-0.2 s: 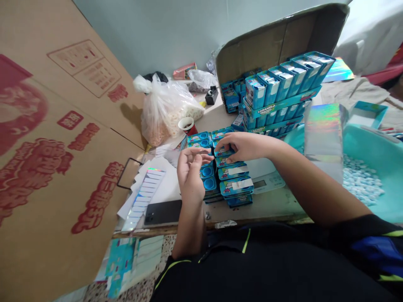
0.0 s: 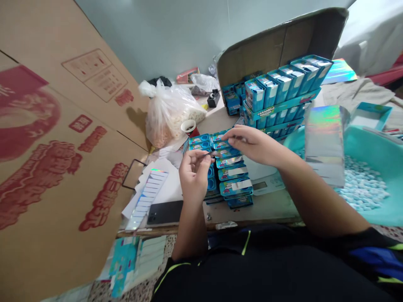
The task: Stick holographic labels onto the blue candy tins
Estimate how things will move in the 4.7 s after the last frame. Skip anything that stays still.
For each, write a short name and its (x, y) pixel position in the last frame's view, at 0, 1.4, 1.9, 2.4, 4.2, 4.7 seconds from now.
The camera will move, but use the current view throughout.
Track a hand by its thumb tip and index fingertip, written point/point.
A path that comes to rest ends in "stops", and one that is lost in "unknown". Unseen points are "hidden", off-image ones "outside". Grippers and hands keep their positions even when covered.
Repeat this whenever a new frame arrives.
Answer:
holographic label sheet: (324, 146) (324, 146) (331, 132) (323, 126) hidden hidden
left hand: (208, 155)/(205, 154) (220, 149)/(219, 139) (295, 178)/(319, 178) (334, 158)/(360, 146) unknown
right hand: (228, 142)/(221, 144) (238, 147)/(237, 145) (323, 157)/(340, 142) (344, 161)/(335, 153) unknown

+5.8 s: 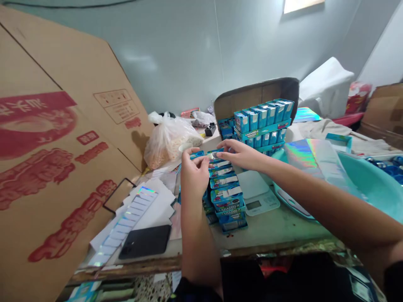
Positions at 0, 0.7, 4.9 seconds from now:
holographic label strip: (207, 156) (211, 127) (229, 153)
left hand: (207, 157)/(199, 151) (211, 123)/(204, 117) (229, 156)/(228, 155)
right hand: (215, 155)/(217, 152) (223, 142)/(218, 141) unknown

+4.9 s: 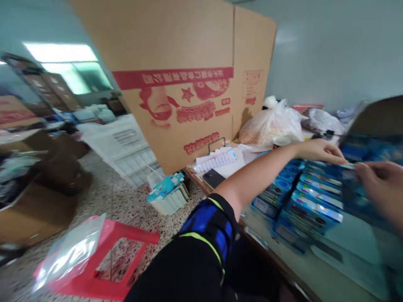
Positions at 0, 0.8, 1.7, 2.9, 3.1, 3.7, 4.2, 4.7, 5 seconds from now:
holographic label strip: (346, 165) (330, 164) stops
left hand: (342, 168)/(342, 167) (333, 164)/(333, 159) (337, 166)/(333, 162) (337, 166)/(333, 162) (334, 167)/(333, 163) (330, 163)/(335, 162) (328, 162)/(335, 162) stops

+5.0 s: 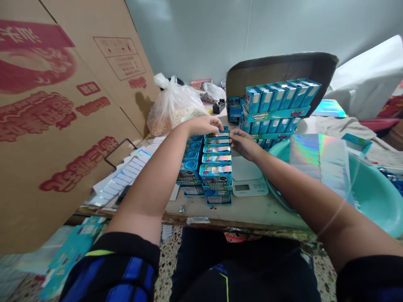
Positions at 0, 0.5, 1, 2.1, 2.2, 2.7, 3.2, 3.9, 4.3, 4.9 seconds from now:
left hand: (217, 134)/(222, 132) (216, 134)/(223, 131) (217, 134)/(222, 130) (218, 135)/(222, 132) (218, 135)/(222, 132) (217, 135)/(222, 132) (217, 133)/(222, 130) (216, 135)/(222, 130) (221, 132)/(223, 128) (230, 135)/(222, 132)

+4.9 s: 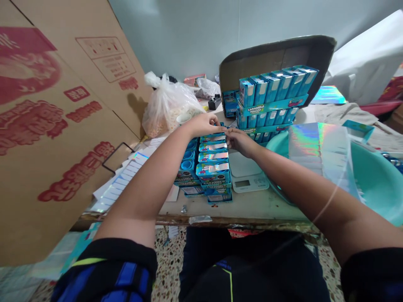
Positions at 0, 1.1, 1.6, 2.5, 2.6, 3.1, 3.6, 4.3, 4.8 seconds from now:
holographic label sheet: (320, 156) (320, 156) (320, 156) (308, 140) (323, 138) (265, 107) (259, 127) (261, 138) (260, 136)
holographic label strip: (216, 130) (216, 130) (210, 125) stops
left hand: (226, 131)/(218, 129) (218, 127)/(217, 129) (222, 122)/(213, 126) (270, 122)/(264, 125) (291, 139)/(283, 143) (286, 144)/(304, 137) (273, 134)/(272, 131) (272, 139)/(269, 136) (273, 134)/(271, 133)
right hand: (222, 134)/(227, 136) (221, 134)/(226, 136) (269, 155)/(278, 152) (332, 171)/(339, 151) (345, 163)/(346, 148) (324, 143)/(313, 125) (283, 142)/(275, 138) (284, 146)/(274, 147) (283, 144)/(273, 144)

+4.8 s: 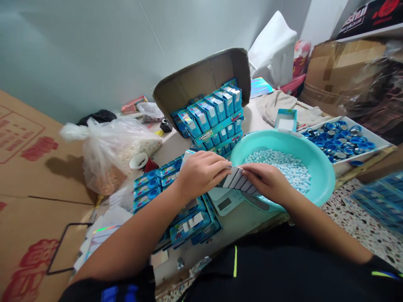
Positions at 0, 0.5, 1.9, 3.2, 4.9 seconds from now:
holographic label sheet: (222, 174) (224, 176) (225, 165) (277, 126) (272, 152)
left hand: (231, 172)/(229, 167) (232, 176)/(231, 168) (237, 194)/(234, 186) (233, 187)/(238, 189) unknown
right hand: (243, 172)/(236, 172) (244, 172)/(236, 171) (250, 166)/(244, 165) (286, 145)/(283, 144) (287, 151)/(298, 147)

